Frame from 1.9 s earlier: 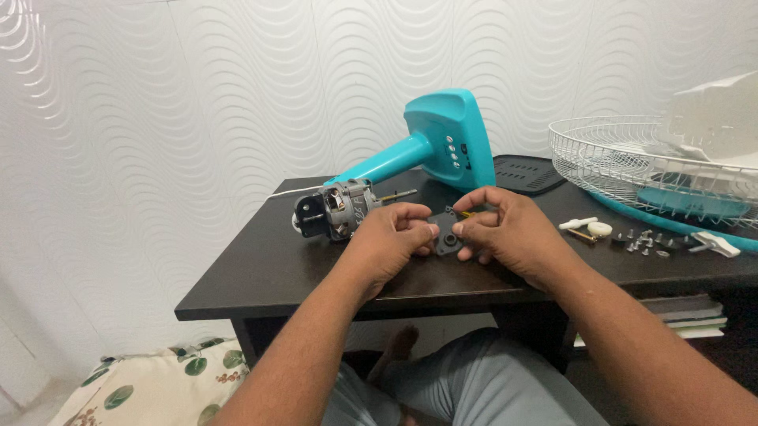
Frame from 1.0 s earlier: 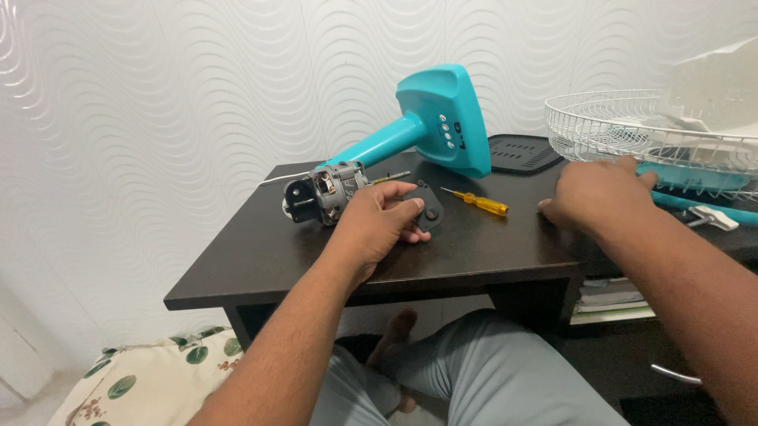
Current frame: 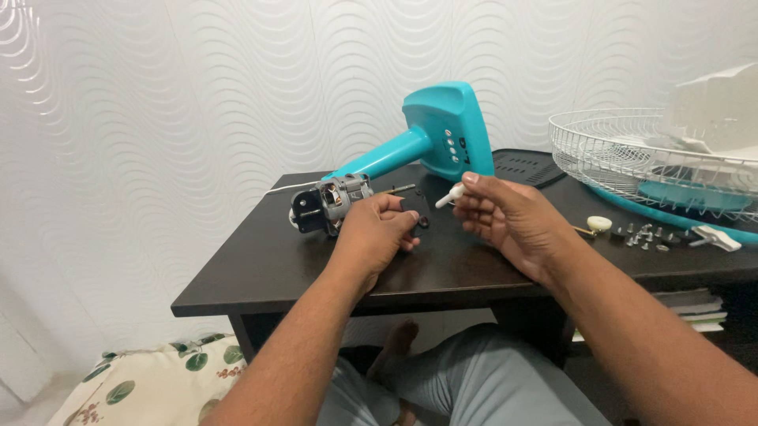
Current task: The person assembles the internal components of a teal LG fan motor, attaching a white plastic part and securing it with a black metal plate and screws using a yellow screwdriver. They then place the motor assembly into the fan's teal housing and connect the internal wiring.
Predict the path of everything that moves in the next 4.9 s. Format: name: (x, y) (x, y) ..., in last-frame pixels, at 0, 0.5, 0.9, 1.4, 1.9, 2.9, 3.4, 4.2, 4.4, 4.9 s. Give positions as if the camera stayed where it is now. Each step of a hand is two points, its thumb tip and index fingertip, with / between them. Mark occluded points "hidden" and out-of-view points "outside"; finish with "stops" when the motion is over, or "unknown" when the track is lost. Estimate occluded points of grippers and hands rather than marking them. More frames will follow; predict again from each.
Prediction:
black cover plate with hole: (417, 212) (417, 215) (418, 219) (418, 221) (424, 235) stops
white plastic shaft: (451, 195) (443, 207) (437, 215) (460, 195) (453, 203) (433, 212) (432, 212) (433, 214) (434, 213) (429, 216)
cream plastic gear: (599, 222) (599, 222) (599, 222) (599, 222) (599, 222) (596, 223) (595, 223) (550, 204) (536, 198) (460, 228)
left hand: (417, 214)/(416, 213) (419, 225)/(413, 200) (422, 228)/(418, 204) (417, 226)/(411, 200) (436, 233)/(429, 216) (424, 217)/(421, 212) stops
right hand: (472, 176)/(462, 190) (464, 185)/(451, 201) (457, 198)/(443, 207) (480, 176)/(461, 190) (470, 187)/(457, 196) (551, 200)/(552, 175) (605, 229)/(630, 205) (577, 223)/(597, 214) (534, 204)/(545, 194) (456, 232)/(460, 207)

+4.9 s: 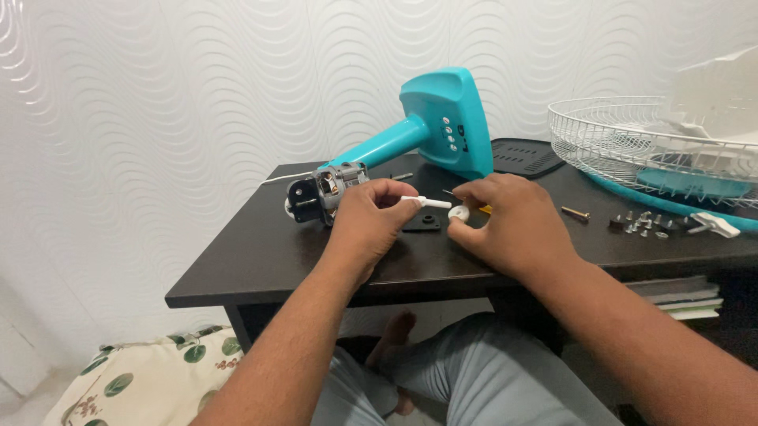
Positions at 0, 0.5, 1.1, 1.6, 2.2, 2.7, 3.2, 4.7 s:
white plastic shaft: (426, 202) (431, 203) (433, 207) (441, 201) (443, 203) (467, 177) (465, 181) (460, 207)
cream plastic gear: (458, 214) (454, 212) (456, 211) (454, 211) (451, 209) (467, 186) (466, 191) (451, 208)
left hand: (420, 203)/(416, 200) (421, 207)/(419, 202) (421, 208)/(420, 203) (426, 185)/(440, 188) (424, 192)/(426, 182) (428, 234)/(416, 197) (426, 232)/(418, 199) (433, 223)/(428, 202)
right hand: (454, 220)/(458, 194) (451, 221)/(456, 193) (451, 223)/(457, 201) (452, 224)/(456, 203) (448, 221)/(453, 197) (461, 192)/(468, 174) (460, 197)/(470, 183) (454, 217)/(456, 189)

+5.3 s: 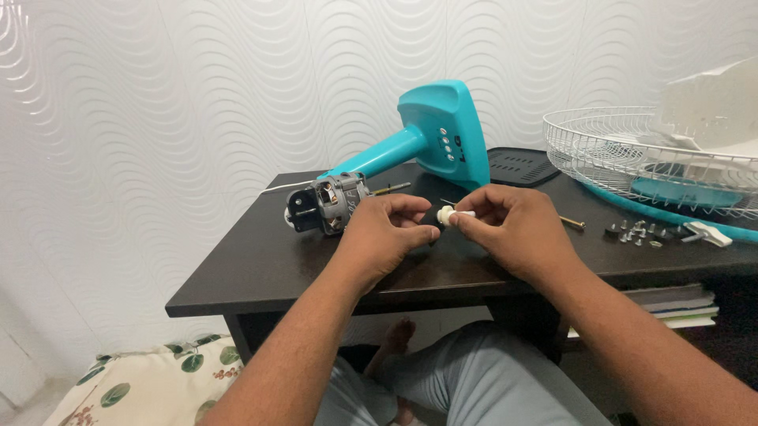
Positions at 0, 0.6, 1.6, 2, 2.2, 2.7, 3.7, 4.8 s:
black cover plate with hole: (432, 219) (432, 217) (423, 217) (421, 211) (421, 211) (402, 200) (295, 211) (301, 212)
white plastic shaft: (458, 215) (450, 220) (442, 230) (436, 226) (437, 227) (419, 217) (307, 232) (310, 234)
cream plastic gear: (447, 215) (444, 220) (434, 223) (430, 219) (431, 219) (416, 211) (305, 227) (306, 227)
left hand: (437, 235)/(429, 207) (434, 233)/(431, 209) (435, 229)/(426, 207) (429, 224)/(424, 202) (430, 223)/(427, 201) (416, 211)/(410, 194) (299, 230)/(286, 207) (290, 229)/(285, 210)
right hand: (453, 218)/(463, 217) (450, 220)/(466, 227) (460, 226)/(451, 221) (443, 240)/(438, 205) (442, 245)/(433, 205) (422, 234)/(418, 198) (302, 244)/(307, 230) (309, 248)/(316, 232)

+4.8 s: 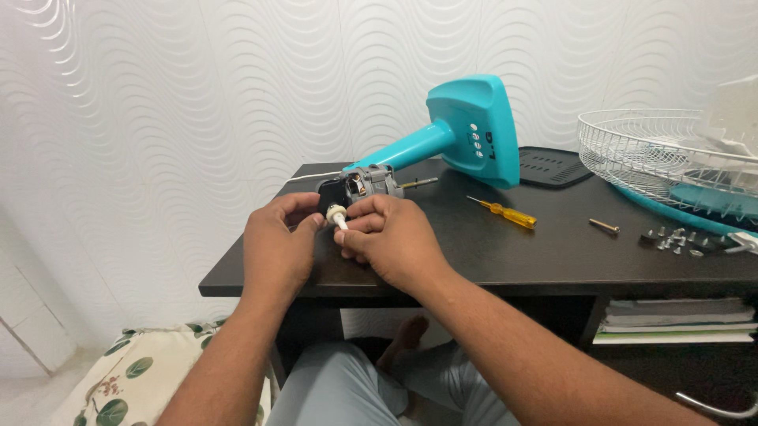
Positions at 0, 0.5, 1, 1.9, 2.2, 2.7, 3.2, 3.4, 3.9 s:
white plastic shaft: (340, 221) (337, 221) (336, 222) (337, 220) (341, 216) (340, 210) (341, 209) (338, 208) (344, 204)
left hand: (320, 216)/(316, 196) (312, 201)/(316, 191) (308, 211)/(307, 192) (311, 206)/(311, 186) (304, 194)/(303, 176) (310, 187)/(321, 187) (320, 198)/(323, 188) stops
right hand: (339, 235)/(345, 220) (335, 237)/(339, 223) (334, 240)/(338, 225) (334, 241)/(344, 235) (339, 233)/(348, 229) (342, 223)/(349, 224) (343, 219)/(350, 219) (341, 220)/(348, 218) (346, 216)/(354, 216)

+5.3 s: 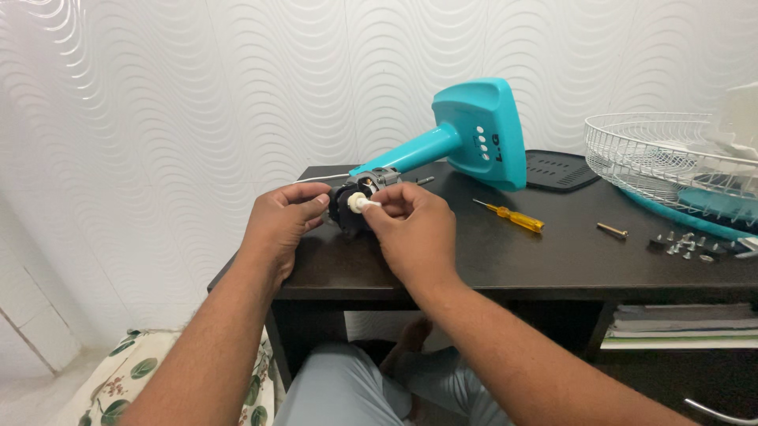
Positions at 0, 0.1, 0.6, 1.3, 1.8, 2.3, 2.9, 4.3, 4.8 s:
black cover plate with hole: (351, 207) (351, 206) (358, 199) (383, 175) (377, 179) (371, 178) (364, 188) (296, 184) (296, 185)
white plastic shaft: (365, 204) (366, 203) (368, 193) (394, 171) (387, 174) (383, 174) (371, 185) (392, 176) (383, 181)
cream plastic gear: (358, 202) (358, 202) (367, 193) (397, 172) (391, 176) (388, 175) (374, 185) (396, 177) (388, 181)
left hand: (327, 198)/(330, 191) (326, 198)/(330, 191) (327, 195)/(331, 190) (328, 194)/(332, 191) (317, 186)/(321, 179) (367, 203)/(343, 169) (369, 208)/(360, 178) (314, 188)/(304, 175) (301, 183)/(315, 186)
right hand: (365, 205)/(372, 205) (368, 204)/(372, 202) (379, 200)/(381, 194) (417, 177)/(404, 183) (412, 180)/(401, 184) (407, 181)/(396, 182) (400, 187)/(388, 187) (418, 179)/(411, 184) (413, 185)/(406, 182)

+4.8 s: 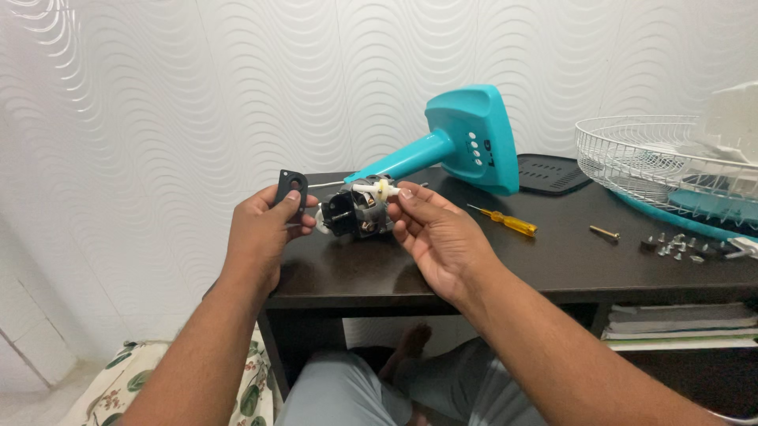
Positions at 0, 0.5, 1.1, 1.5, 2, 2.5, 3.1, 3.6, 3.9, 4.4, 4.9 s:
black cover plate with hole: (291, 194) (298, 197) (300, 198) (302, 198) (303, 197) (303, 197) (306, 196) (302, 198) (309, 203) (346, 227) (348, 226)
white plastic shaft: (378, 189) (372, 198) (371, 196) (373, 196) (375, 190) (374, 196) (370, 199) (369, 198) (365, 197) (362, 194) (369, 192)
cream plastic gear: (383, 189) (375, 197) (373, 196) (369, 196) (371, 190) (372, 196) (370, 199) (370, 198) (367, 197) (363, 194) (369, 192)
left hand: (296, 192)/(310, 195) (304, 197)/(311, 193) (304, 197)/(312, 194) (308, 200)/(312, 191) (309, 199)/(311, 190) (308, 199)/(311, 192) (312, 199)/(313, 192) (293, 186)/(319, 181) (303, 188)/(327, 183) (339, 219)/(358, 204) (345, 229)/(356, 203)

